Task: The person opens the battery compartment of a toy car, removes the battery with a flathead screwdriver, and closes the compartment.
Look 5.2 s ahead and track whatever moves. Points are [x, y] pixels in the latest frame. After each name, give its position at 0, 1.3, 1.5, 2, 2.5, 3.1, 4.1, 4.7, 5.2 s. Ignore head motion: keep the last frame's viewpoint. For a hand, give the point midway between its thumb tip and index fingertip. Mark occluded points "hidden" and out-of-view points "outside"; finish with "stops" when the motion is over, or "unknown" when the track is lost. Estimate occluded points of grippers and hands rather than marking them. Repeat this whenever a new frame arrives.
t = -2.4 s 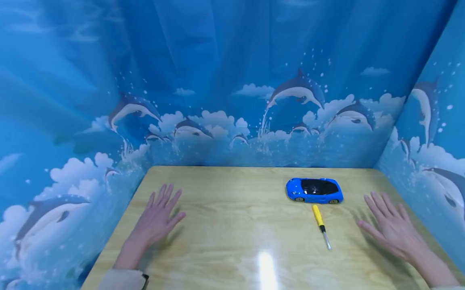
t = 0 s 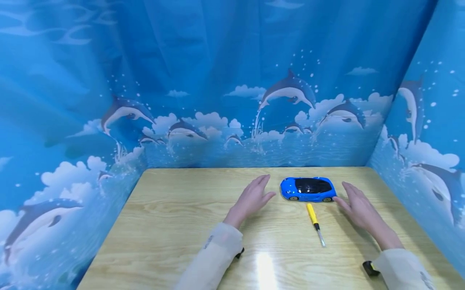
blue toy car: [309, 189] [309, 189] [308, 189] [303, 189] [292, 189] [283, 189] [269, 190] [259, 190] [257, 190]
left hand: [272, 183] [285, 186] [285, 186] [279, 186] [270, 186] [262, 185] [250, 187] [240, 188] [237, 188]
right hand: [339, 189] [331, 190] [329, 189] [323, 190] [313, 190] [304, 191] [290, 192] [279, 191] [276, 191]

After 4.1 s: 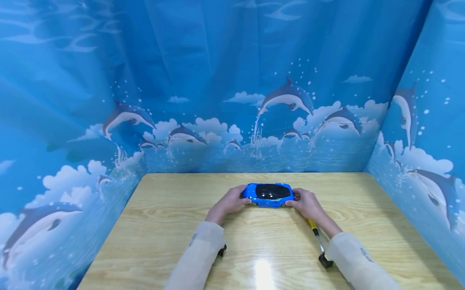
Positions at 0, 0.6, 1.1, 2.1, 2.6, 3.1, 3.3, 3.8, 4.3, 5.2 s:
blue toy car: [268, 195] [258, 195] [256, 196] [256, 196] [257, 199] [257, 202] [257, 204] [257, 207] [257, 213] [256, 221]
left hand: [249, 192] [239, 193] [236, 193] [237, 194] [237, 196] [237, 200] [236, 202] [235, 204] [235, 211] [234, 219]
right hand: [288, 197] [278, 196] [275, 196] [274, 195] [275, 199] [275, 202] [276, 204] [276, 207] [277, 214] [278, 223]

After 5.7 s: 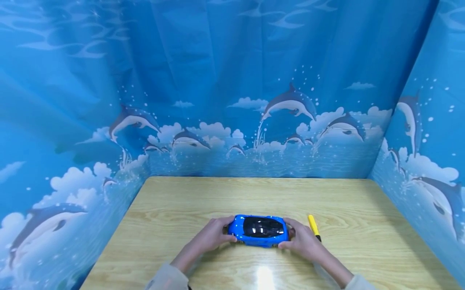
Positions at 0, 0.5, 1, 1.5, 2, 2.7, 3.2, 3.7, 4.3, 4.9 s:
blue toy car: [259, 230] [259, 234] [258, 236] [258, 237] [258, 237] [258, 237] [259, 236] [259, 231] [259, 224] [259, 220]
left hand: [235, 228] [235, 232] [235, 235] [235, 236] [235, 237] [235, 236] [235, 233] [234, 226] [234, 217] [235, 215]
right hand: [280, 233] [281, 236] [280, 238] [280, 239] [281, 239] [280, 237] [280, 237] [283, 231] [284, 221] [285, 217]

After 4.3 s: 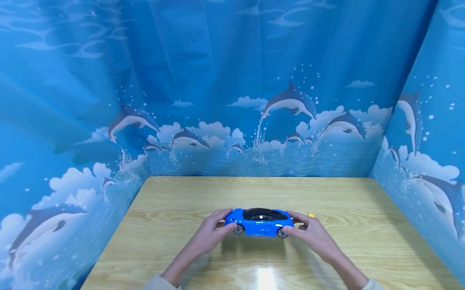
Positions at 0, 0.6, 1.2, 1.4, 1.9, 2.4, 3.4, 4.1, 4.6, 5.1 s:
blue toy car: [259, 223] [259, 220] [260, 217] stops
left hand: [234, 216] [235, 214] [235, 214] [234, 212] [233, 213] [233, 212] [234, 209] stops

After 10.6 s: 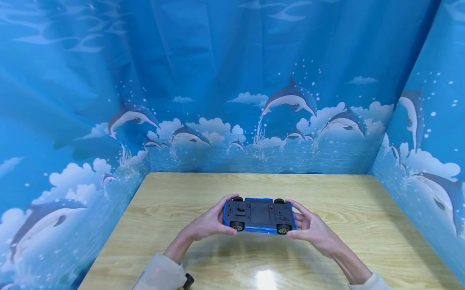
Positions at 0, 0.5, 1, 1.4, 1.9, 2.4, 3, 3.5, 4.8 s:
right hand: [288, 216] [287, 216] [289, 209] [283, 199] [263, 203] [253, 210] [250, 214] [251, 214] [251, 217]

